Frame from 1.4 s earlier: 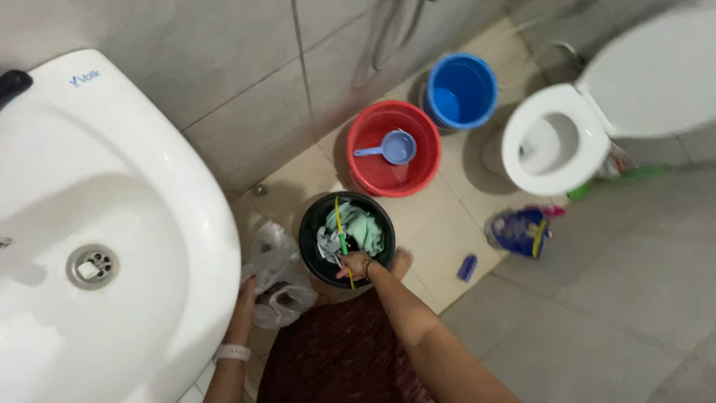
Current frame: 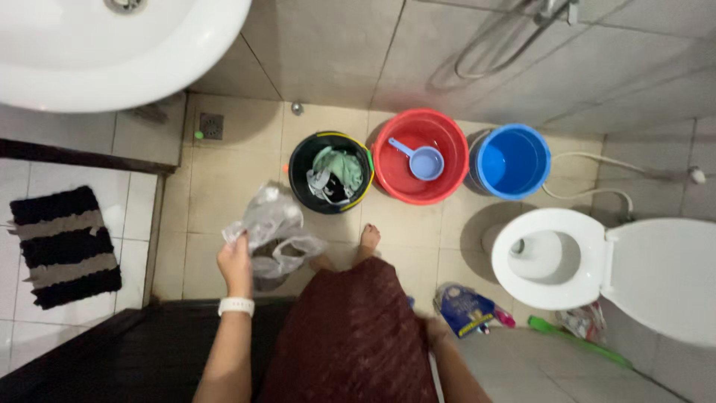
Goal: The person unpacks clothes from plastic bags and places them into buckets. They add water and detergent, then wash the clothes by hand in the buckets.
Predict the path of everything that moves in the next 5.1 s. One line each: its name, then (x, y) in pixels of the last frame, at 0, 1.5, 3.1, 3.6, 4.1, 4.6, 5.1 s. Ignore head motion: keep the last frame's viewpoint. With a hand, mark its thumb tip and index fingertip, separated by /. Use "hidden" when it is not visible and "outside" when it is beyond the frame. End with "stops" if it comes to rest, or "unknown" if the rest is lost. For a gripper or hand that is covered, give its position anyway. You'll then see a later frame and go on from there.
clear plastic bag: (272, 237) (302, 169) (337, 208) (322, 219) (325, 222) (356, 233) (264, 223)
left hand: (243, 234)/(248, 233) (280, 170)/(285, 172) (309, 207)/(310, 199) (296, 225)/(298, 218) (303, 228)/(305, 222) (348, 262)/(335, 235) (268, 228)/(263, 222)
right hand: (411, 316)/(419, 315) (385, 205)/(385, 187) unknown

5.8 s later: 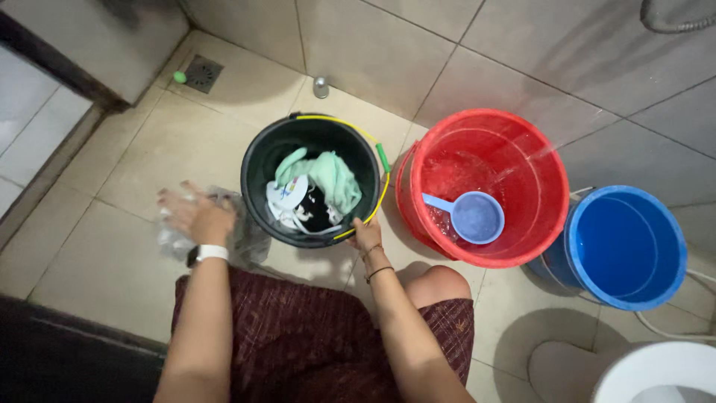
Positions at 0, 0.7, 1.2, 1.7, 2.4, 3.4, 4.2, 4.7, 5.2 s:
black bucket with yellow handle: (312, 180) (321, 181) (324, 176) (330, 168) (331, 169) (333, 169) (325, 169) stops
light blue water dipper: (474, 216) (478, 213) (446, 173) (460, 150) (404, 119) (440, 150) (482, 139) (439, 188) (445, 155)
left hand: (229, 201)/(184, 186) (274, 212)/(260, 206) (289, 204)/(270, 197) (293, 198)/(276, 190) (293, 197)/(277, 189) (300, 199)/(301, 197) (315, 230)/(269, 180) stops
right hand: (353, 218)/(358, 210) (432, 198)/(434, 201) (435, 174)/(434, 183) (477, 191)/(477, 195) (428, 172)/(444, 161) (479, 193)/(478, 192) (471, 191)/(482, 176) (446, 204)/(443, 212) (470, 197)/(479, 188)

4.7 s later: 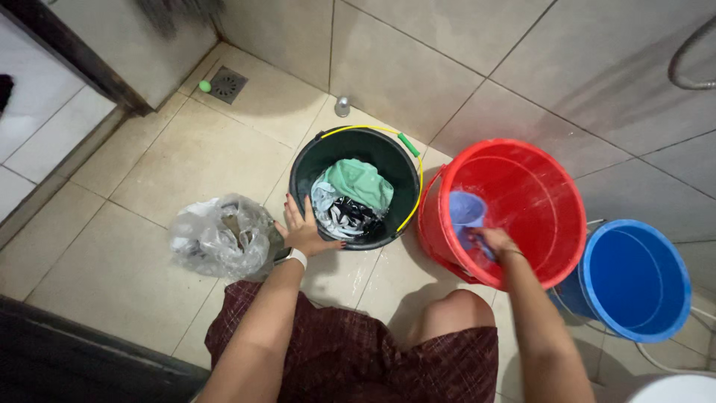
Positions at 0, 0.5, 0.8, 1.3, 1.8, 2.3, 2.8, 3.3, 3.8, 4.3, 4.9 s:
light blue water dipper: (467, 214) (493, 177) (475, 153) (523, 202) (486, 209) (498, 152) (531, 172) (485, 213) stops
left hand: (343, 249)/(302, 194) (343, 248)/(303, 193) (341, 249)/(301, 194) (343, 251)/(300, 196) (344, 249)/(300, 195) (342, 248)/(298, 194) (343, 249)/(299, 195) (345, 247)/(301, 194) (344, 246)/(302, 193) (342, 247)/(301, 193) (351, 314)/(343, 299)
right hand: (468, 230)/(464, 237) (506, 225)/(513, 216) (474, 209)/(484, 201) (506, 224)/(512, 219) (498, 236)/(495, 241) (495, 202)/(506, 193) (532, 204)/(531, 209) (362, 217)/(361, 190) (354, 208)/(352, 194) (350, 213)/(345, 190) (493, 259)/(491, 245)

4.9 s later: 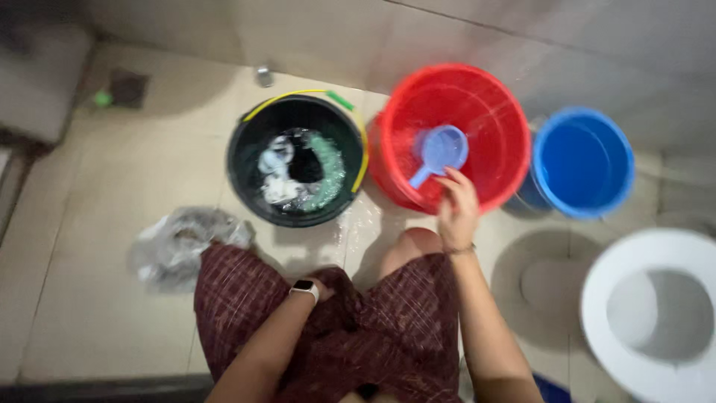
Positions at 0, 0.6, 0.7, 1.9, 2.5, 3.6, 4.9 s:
dark blue detergent pouch: (550, 391) (526, 400) (523, 402) (405, 278) (353, 226) (353, 207) (345, 201)
left hand: (338, 282)/(327, 270) (403, 273)/(408, 251) (422, 277)/(432, 254) (361, 217)/(363, 203) (340, 214)/(348, 213) (368, 225)/(388, 219) (380, 220)/(400, 219)
right hand: (445, 196)/(439, 183) outside outside (417, 191)/(415, 182) (393, 242)/(402, 219) (388, 178)/(400, 168) (367, 170)/(380, 162)

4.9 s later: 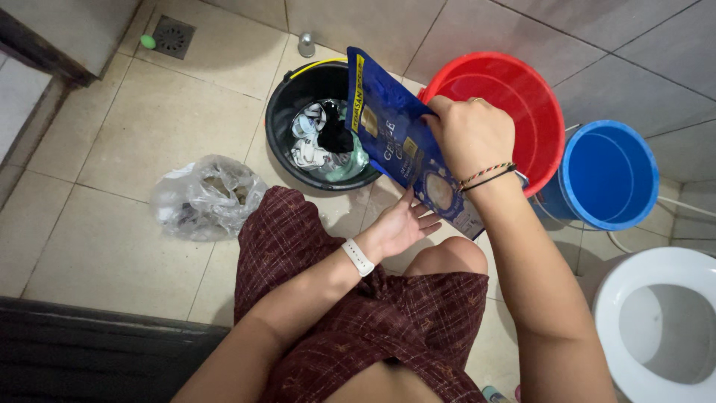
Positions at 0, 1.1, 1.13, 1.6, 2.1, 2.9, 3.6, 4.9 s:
dark blue detergent pouch: (405, 140) (417, 99) (415, 98) (432, 103) (471, 135) (572, 373) (542, 381) hidden
left hand: (412, 188)/(431, 191) (415, 151)/(440, 158) (416, 152)/(441, 159) (410, 151)/(417, 148) (401, 152)/(402, 136) (365, 173)/(372, 156) (292, 131)/(263, 101) (286, 130)/(274, 99)
right hand: (425, 120)/(438, 115) (456, 68)/(468, 67) (456, 69)/(466, 68) (483, 90)/(490, 87) (530, 158)/(533, 173) (612, 398)/(614, 399) (492, 259)/(494, 254) (325, 146)/(328, 126)

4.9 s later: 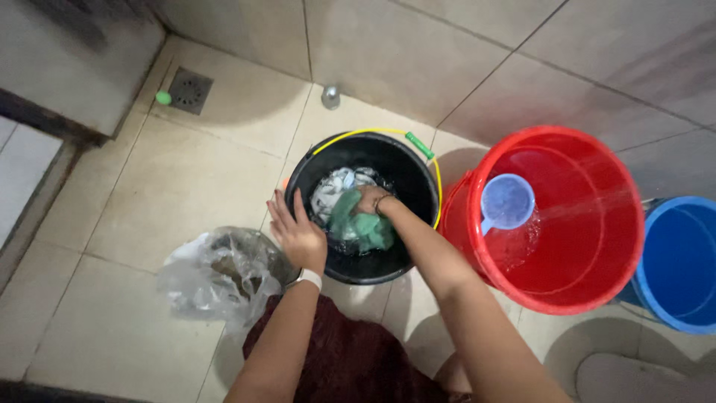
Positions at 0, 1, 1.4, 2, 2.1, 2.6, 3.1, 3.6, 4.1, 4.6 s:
bundle of green, white and black clothes: (352, 209) (356, 210) (355, 206) (357, 214) (357, 215) (360, 217) (357, 203) (359, 211) (356, 211) (368, 207)
left hand: (308, 219)/(296, 187) (340, 219)/(321, 194) (332, 225)/(322, 203) (335, 216)/(321, 191) (335, 217)/(322, 192) (331, 216)/(321, 194) (330, 214)/(321, 195) (328, 213)/(320, 196) (328, 216)/(322, 200) (326, 211)/(320, 195)
right hand: (349, 214)/(353, 188) (357, 211)/(341, 198) (361, 224)/(355, 196) (371, 242)/(355, 215) (366, 241)/(348, 203) (347, 210)/(352, 203) (360, 244)/(344, 208) (377, 225)/(363, 196) (349, 210)/(349, 185) (345, 222)/(336, 193)

